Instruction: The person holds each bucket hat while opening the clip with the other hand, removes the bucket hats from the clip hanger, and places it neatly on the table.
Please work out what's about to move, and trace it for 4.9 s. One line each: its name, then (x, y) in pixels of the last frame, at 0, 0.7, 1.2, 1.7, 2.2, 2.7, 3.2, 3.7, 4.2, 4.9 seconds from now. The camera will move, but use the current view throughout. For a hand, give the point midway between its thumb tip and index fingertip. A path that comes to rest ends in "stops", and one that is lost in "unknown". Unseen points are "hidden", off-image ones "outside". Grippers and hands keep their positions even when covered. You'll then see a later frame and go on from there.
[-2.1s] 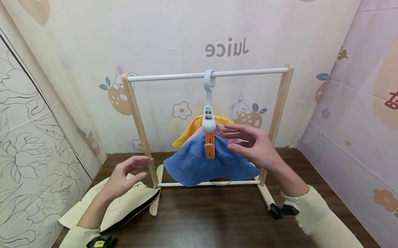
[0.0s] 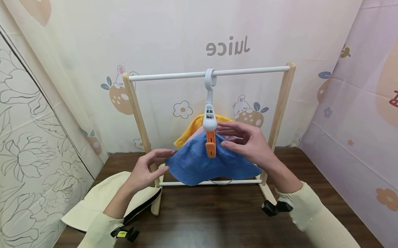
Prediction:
blue bucket hat: (211, 163) (210, 161) (208, 162) (204, 164) (202, 163) (201, 162) (200, 160) (198, 156) (196, 153) (197, 151)
white hanger with colored clips: (210, 112) (212, 112) (209, 111) (203, 111) (200, 110) (199, 110) (199, 110) (196, 110) (193, 108) (193, 108)
left hand: (176, 160) (183, 157) (186, 157) (186, 154) (186, 152) (185, 152) (184, 151) (181, 148) (179, 145) (183, 143)
right hand: (227, 133) (226, 133) (221, 135) (217, 135) (212, 137) (212, 136) (213, 137) (217, 137) (218, 137) (217, 129)

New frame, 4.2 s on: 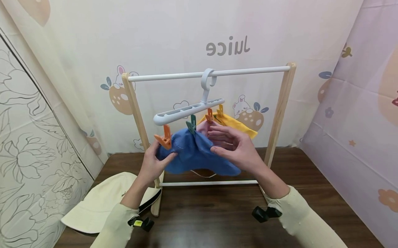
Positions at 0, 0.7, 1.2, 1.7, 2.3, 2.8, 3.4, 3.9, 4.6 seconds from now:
right hand: (217, 137) (217, 130) (210, 125) (205, 124) (200, 123) (196, 122) (194, 121) stops

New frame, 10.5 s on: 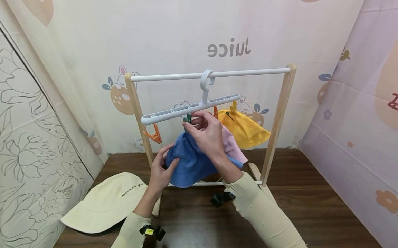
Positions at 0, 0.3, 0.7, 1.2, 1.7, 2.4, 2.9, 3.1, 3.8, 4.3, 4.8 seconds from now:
blue bucket hat: (192, 162) (192, 162) (192, 163) (191, 164) (190, 167) stops
left hand: (181, 152) (180, 152) (180, 154) (179, 156) (179, 158) stops

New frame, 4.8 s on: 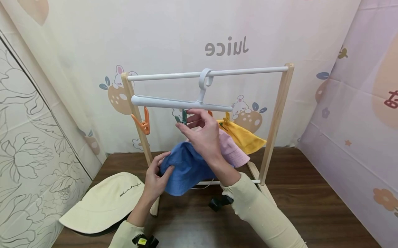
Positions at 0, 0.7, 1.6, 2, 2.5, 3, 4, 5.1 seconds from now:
left hand: (177, 161) (177, 160) (177, 160) (177, 160) (177, 160) (175, 160) (170, 160) (164, 160)
right hand: (188, 118) (188, 118) (188, 123) (189, 126) (191, 129) (195, 132) (217, 132) (228, 137)

